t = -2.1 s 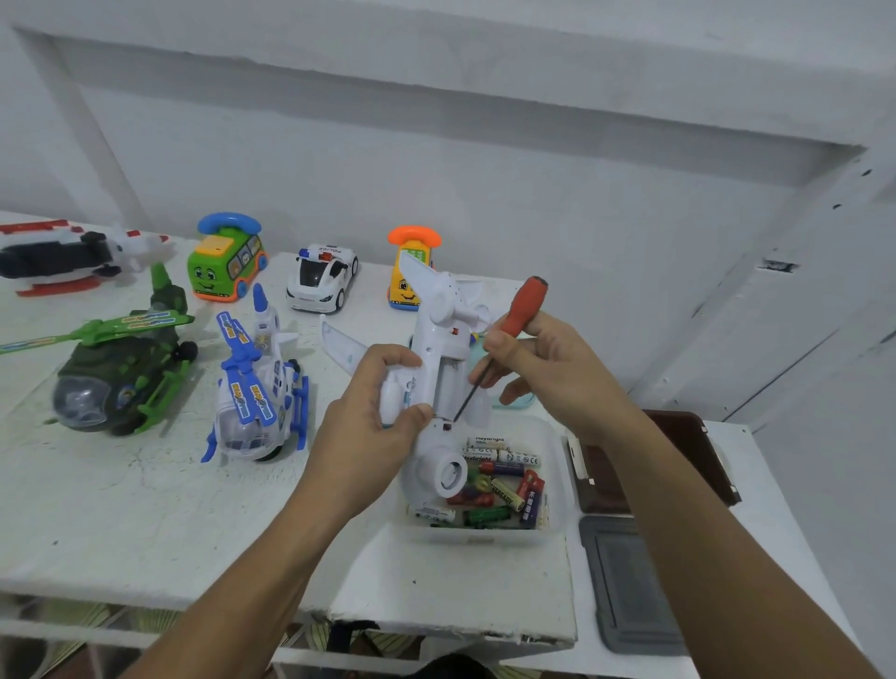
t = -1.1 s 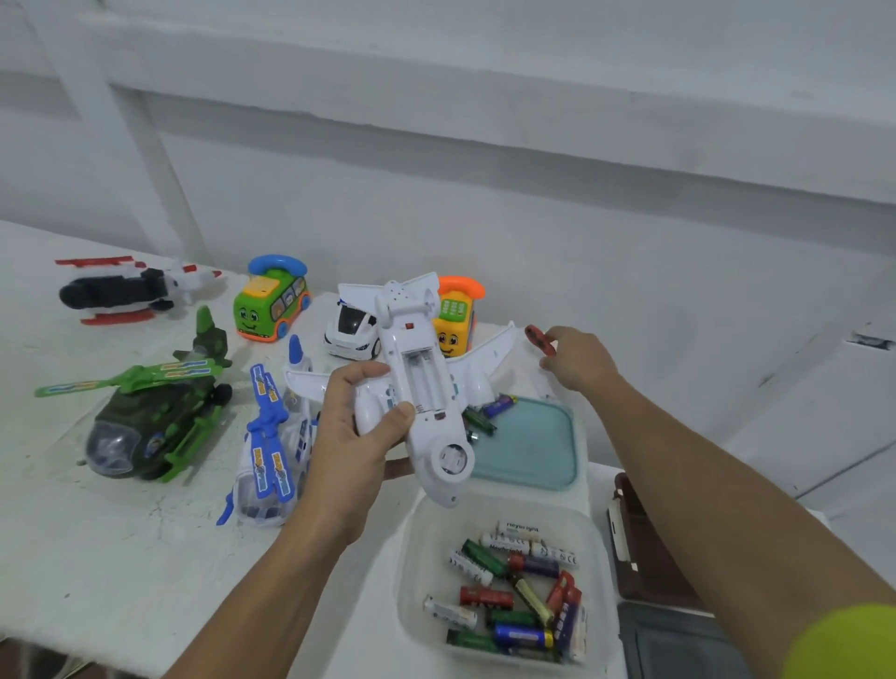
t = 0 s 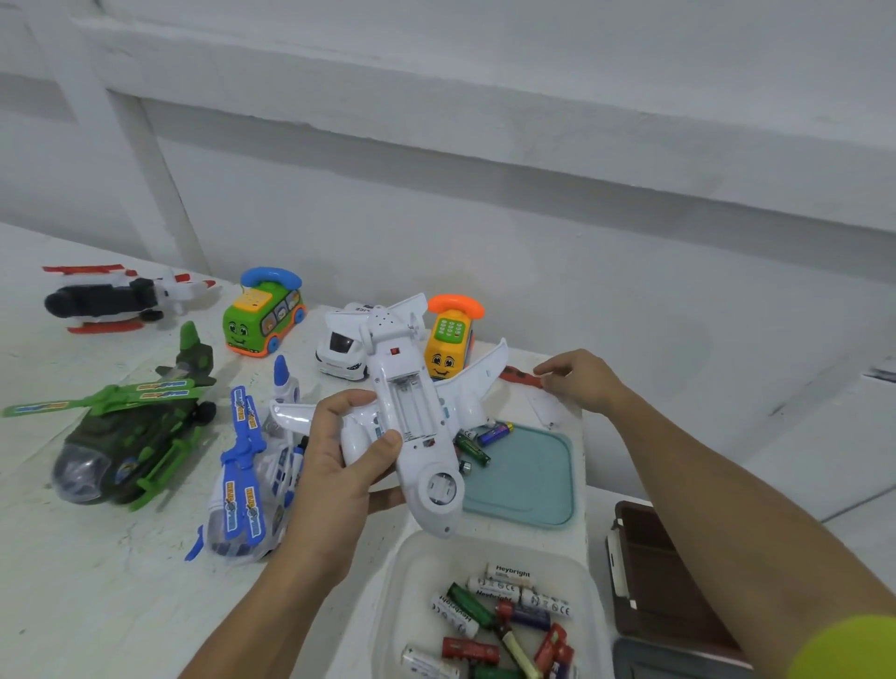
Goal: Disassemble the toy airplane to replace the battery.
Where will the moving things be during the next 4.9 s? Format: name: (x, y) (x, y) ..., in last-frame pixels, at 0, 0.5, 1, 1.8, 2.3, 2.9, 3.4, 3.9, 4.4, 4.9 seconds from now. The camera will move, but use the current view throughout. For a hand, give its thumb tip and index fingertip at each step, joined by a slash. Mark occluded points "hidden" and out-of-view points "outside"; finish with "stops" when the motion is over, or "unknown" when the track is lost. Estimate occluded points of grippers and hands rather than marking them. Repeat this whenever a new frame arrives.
white and blue toy airplane: (413, 410) (393, 411) (383, 420) (396, 425) (393, 435) (398, 430) (401, 423) (413, 411) (370, 378) (391, 383)
red-handled screwdriver: (533, 379) (532, 386) (536, 400) stops
blue AA battery: (494, 434) (494, 434) (494, 443) (499, 411) (386, 443) (380, 454) (388, 435) (398, 416) (357, 380) (379, 383)
left hand: (393, 433)/(380, 402) (377, 434)/(358, 406) (365, 448)/(345, 414) (378, 454)/(362, 419) (377, 456)/(358, 417) (382, 452)/(364, 414) (384, 446)/(369, 407) (398, 431)/(378, 394) (355, 399)/(332, 370) (375, 403)/(356, 373)
right hand: (544, 379)/(536, 371) (527, 390)/(519, 378) (516, 434)/(501, 426) (506, 372)/(505, 361) (412, 422)/(403, 417) (419, 447)/(408, 445) (422, 439)/(413, 437) (428, 434)/(415, 429) (500, 407)/(487, 404) (504, 412)/(498, 408)

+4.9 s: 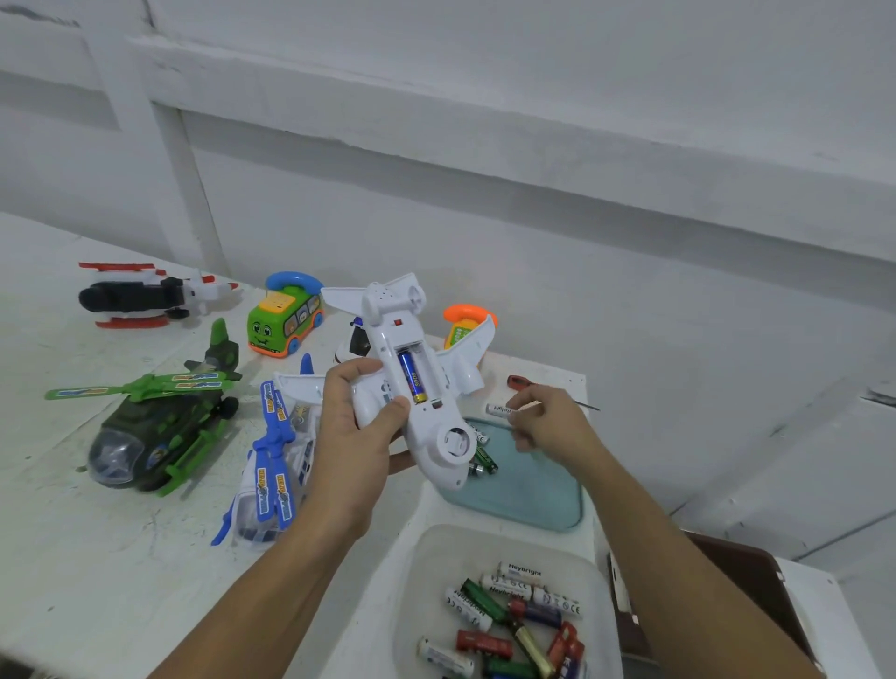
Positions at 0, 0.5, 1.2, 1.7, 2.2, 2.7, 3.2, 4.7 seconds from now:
white and blue toy airplane: (417, 381) (437, 387) (433, 390) (435, 378) (404, 372) (416, 381) (445, 395) (454, 392)
blue AA battery: (413, 377) (433, 384) hidden hidden hidden hidden hidden hidden
white AA battery: (500, 412) (504, 358) (433, 387) (427, 375) (398, 369) (408, 377) (440, 393) (451, 388)
white AA battery: (480, 437) (480, 437) (480, 437) (480, 437) (480, 437) (488, 417) (512, 374) (462, 385)
left hand: (401, 399)/(385, 370) (420, 405)/(406, 376) (423, 411)/(411, 375) (418, 400)/(404, 365) (392, 396)/(372, 361) (400, 403)/(383, 370) (430, 418)/(417, 386) (449, 411)/(429, 373)
right hand: (517, 417)/(512, 413) (507, 343)/(514, 333) (450, 377)/(427, 366) (483, 352)/(485, 343) (490, 427)/(478, 416) (502, 425)/(480, 414) (523, 382)/(533, 372) (477, 398)/(461, 376)

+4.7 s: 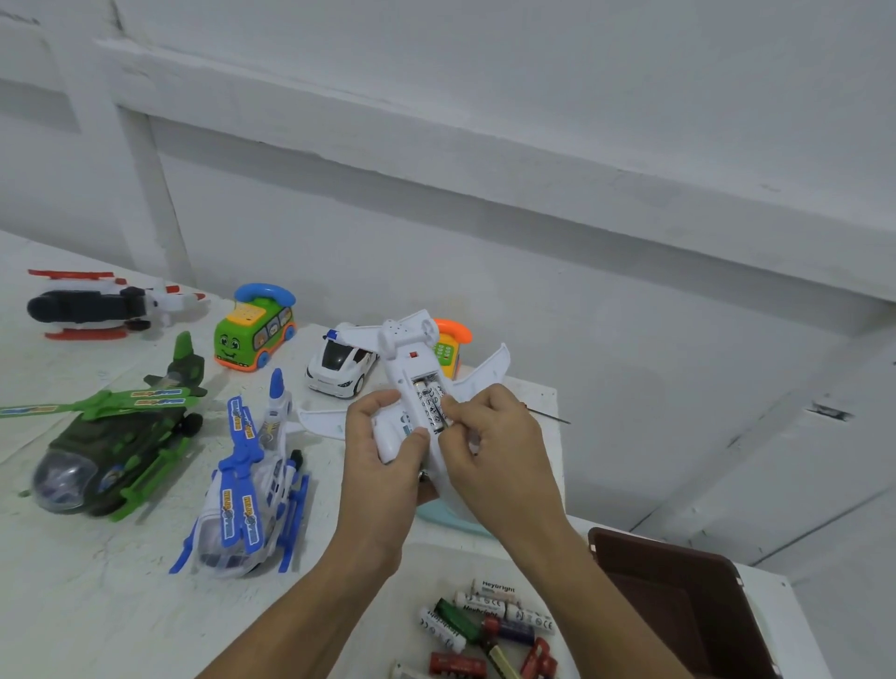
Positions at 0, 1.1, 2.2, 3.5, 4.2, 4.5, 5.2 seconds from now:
white and blue toy airplane: (428, 409) (435, 405) (444, 407) (448, 397) (459, 413) stops
white battery cover: hidden (528, 422) (463, 406) (455, 392) (462, 402) (457, 401) (459, 408)
left hand: (423, 428)/(404, 390) (426, 420)/(409, 398) (432, 427)/(423, 399) (439, 421)/(433, 394) (458, 418)/(439, 400) stops
right hand: (452, 415)/(436, 393) (528, 391)/(516, 394) (457, 417)/(453, 389) (459, 403)/(462, 370) (482, 411)/(464, 384) (479, 422)/(468, 413) (485, 440)/(465, 436)

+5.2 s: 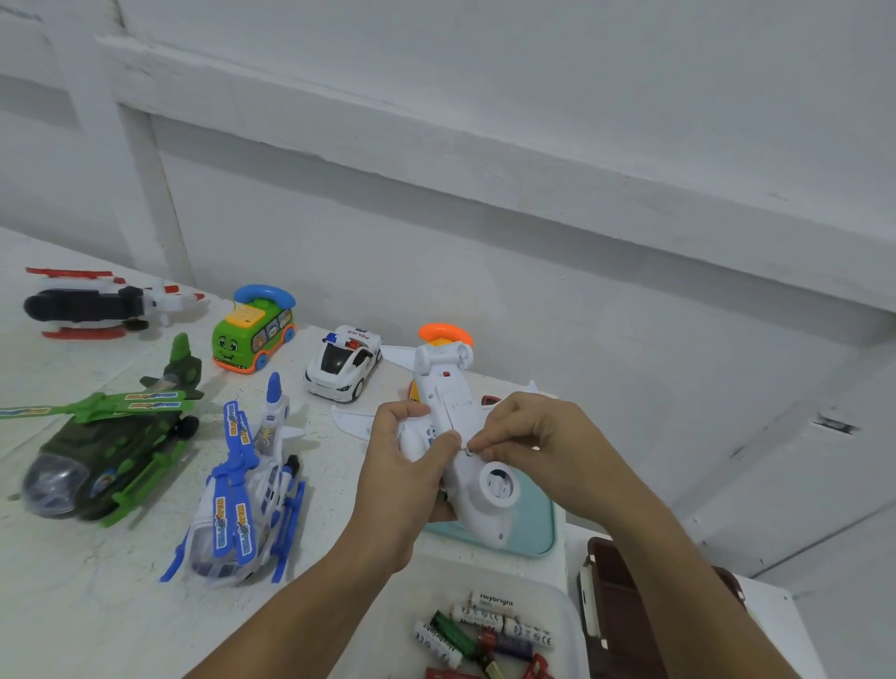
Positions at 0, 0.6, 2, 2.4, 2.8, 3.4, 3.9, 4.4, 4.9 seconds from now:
white and blue toy airplane: (458, 427) (457, 429) (442, 428) (445, 442) (445, 448) (448, 456) (448, 459) (456, 451) (462, 440)
red-handled screwdriver: (493, 400) (493, 400) (576, 307) (508, 391) (500, 403) (487, 426) (494, 437) (503, 429) (511, 415)
white battery cover: (459, 417) (459, 419) (444, 419) (447, 431) (445, 438) (448, 445) (450, 448) (457, 440) (462, 429)
left hand: (453, 430)/(432, 412) (452, 432)/(432, 416) (435, 433)/(413, 414) (439, 445)/(415, 426) (440, 449)/(416, 429) (442, 458)/(418, 436) (443, 462)/(418, 439) (452, 455)/(427, 432) (459, 445)/(433, 420)
right hand: (485, 451)/(465, 447) (493, 448)/(469, 450) (570, 301)/(599, 275) (496, 377)/(536, 296) (486, 390)/(520, 314) (487, 367)/(537, 355) (510, 371)/(521, 363) (511, 362)/(539, 353) (545, 361)/(531, 340)

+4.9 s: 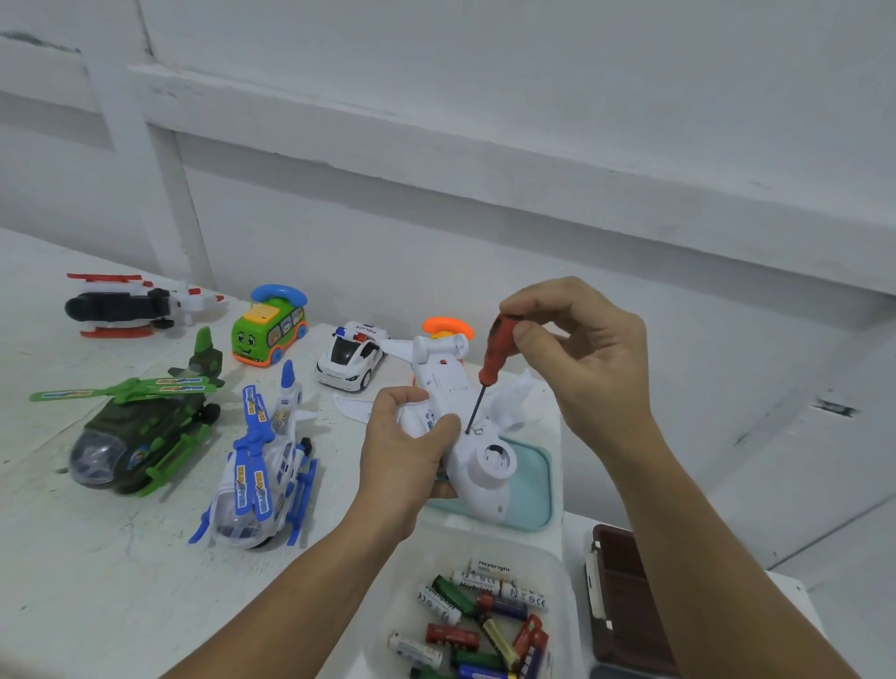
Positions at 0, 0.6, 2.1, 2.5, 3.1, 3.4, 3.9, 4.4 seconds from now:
white and blue toy airplane: (456, 412) (456, 406) (423, 397) (432, 398) (426, 403) (409, 407) (464, 386) (497, 371)
red-handled screwdriver: (489, 372) (492, 364) (520, 426) (524, 427) (537, 427) stops
white battery cover: (456, 402) (456, 396) (423, 386) (432, 387) (427, 395) hidden hidden hidden
left hand: (454, 416)/(430, 394) (455, 408)/(432, 388) (417, 402)/(394, 383) (424, 404)/(404, 384) (415, 398)/(402, 373) (376, 378)/(375, 320) (411, 393)/(400, 329) (445, 370)/(425, 338)
right hand: (522, 330)/(506, 309) (490, 343)/(525, 304) (526, 427)/(527, 416) (541, 419)/(538, 417) (462, 409)/(458, 395) (415, 443)/(440, 404) (466, 434)/(480, 391) (505, 408)/(491, 373)

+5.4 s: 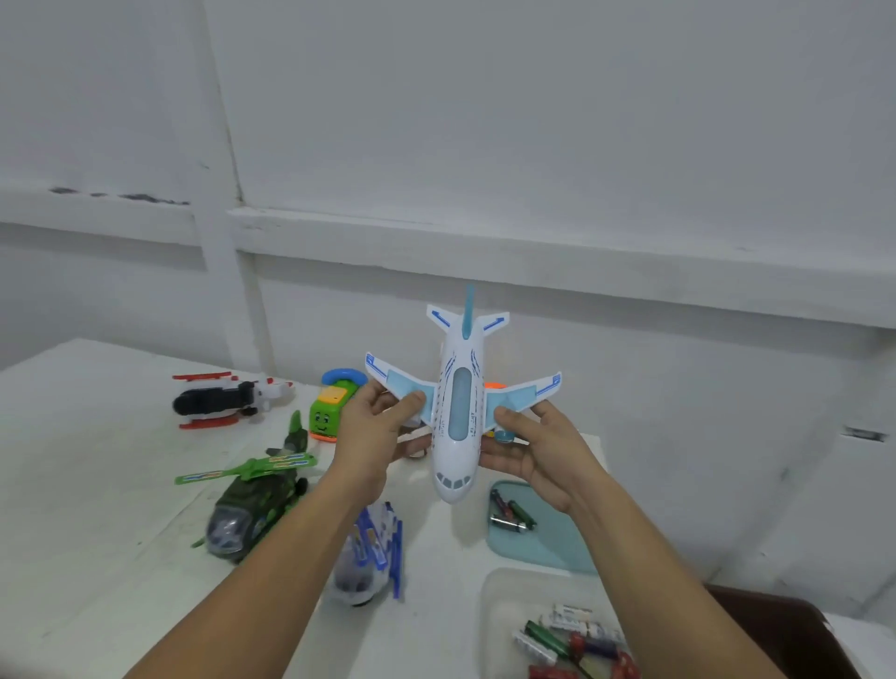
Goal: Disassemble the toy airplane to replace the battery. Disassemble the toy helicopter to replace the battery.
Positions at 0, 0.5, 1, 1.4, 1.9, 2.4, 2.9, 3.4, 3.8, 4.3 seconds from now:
white and blue toy airplane: (459, 403) (222, 378) (95, 442) (118, 475) (125, 475) (136, 462) stops
white, red and black toy helicopter: (225, 399) (225, 399) (225, 399) (225, 399) (225, 399) (225, 399) (222, 398) (222, 311) (364, 310) (550, 420)
left hand: (421, 395)/(413, 385) (181, 364)/(180, 356) (65, 438)/(73, 425) (92, 474)/(102, 456) (99, 468)/(85, 438) (139, 388)/(140, 384) (196, 380)/(193, 376) (196, 304)/(203, 304) (336, 305)/(345, 321) (532, 406)/(530, 412)
right hand: (491, 413)/(488, 398) (243, 390)/(250, 380) (93, 452)/(127, 443) (100, 482)/(126, 479) (119, 474)/(144, 510) (161, 390)/(160, 402) (230, 388)/(262, 386) (220, 289)/(256, 270) (348, 267)/(395, 237) (562, 371)/(574, 359)

